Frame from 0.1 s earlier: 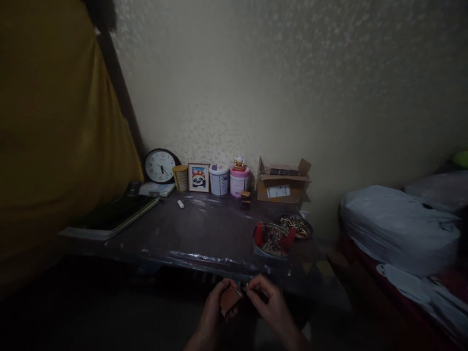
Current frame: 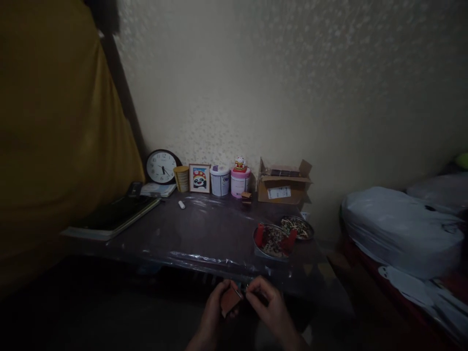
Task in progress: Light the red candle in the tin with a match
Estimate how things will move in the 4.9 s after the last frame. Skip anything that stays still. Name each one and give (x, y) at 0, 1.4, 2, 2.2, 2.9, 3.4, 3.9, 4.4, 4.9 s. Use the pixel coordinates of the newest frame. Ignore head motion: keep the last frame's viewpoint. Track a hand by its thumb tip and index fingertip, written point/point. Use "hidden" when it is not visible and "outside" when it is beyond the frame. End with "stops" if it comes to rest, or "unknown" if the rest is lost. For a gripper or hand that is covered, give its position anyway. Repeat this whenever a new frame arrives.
small brown matchbox: (231, 298) (247, 285) (244, 281) (245, 281) (245, 282) (246, 279) (244, 280) (243, 278) (237, 274)
wooden matchstick: (247, 287) (259, 275) (260, 274) (259, 272) (257, 273) (258, 271) (252, 270) (246, 269) (277, 255)
left hand: (231, 282)/(235, 289) (240, 284)/(244, 276) (233, 282)/(239, 274) (234, 284)/(240, 275) (236, 283)/(240, 279) (237, 281)/(240, 275) (238, 275)/(241, 274) (238, 275)/(241, 274) (232, 271)/(236, 269)
right hand: (248, 291)/(249, 297) (255, 279)/(258, 286) (264, 270)/(262, 269) (264, 269)/(261, 270) (262, 271)/(260, 272) (264, 268)/(261, 273) (255, 281)/(249, 277) (257, 279)/(247, 275) (287, 259)/(282, 262)

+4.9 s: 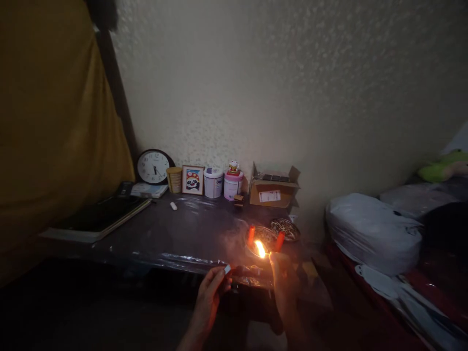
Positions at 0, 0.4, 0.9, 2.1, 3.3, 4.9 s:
wooden matchstick: (266, 254) (267, 250) (263, 242) (257, 227) (264, 226) hidden
right hand: (275, 258)/(270, 261) (274, 253)/(271, 256) (270, 244)/(267, 245) (262, 230)/(262, 231) (272, 228)/(273, 229) (289, 223)/(289, 226)

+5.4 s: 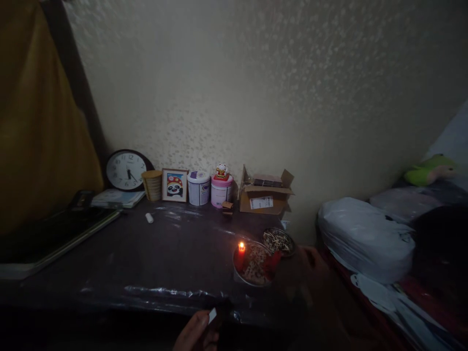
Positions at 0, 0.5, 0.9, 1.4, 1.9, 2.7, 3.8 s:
right hand: (298, 250)/(295, 251) (225, 332)/(225, 332) (227, 330)/(226, 332) (226, 330)/(226, 332) (227, 327)/(225, 319) (227, 328)/(222, 319) (223, 337)/(218, 322)

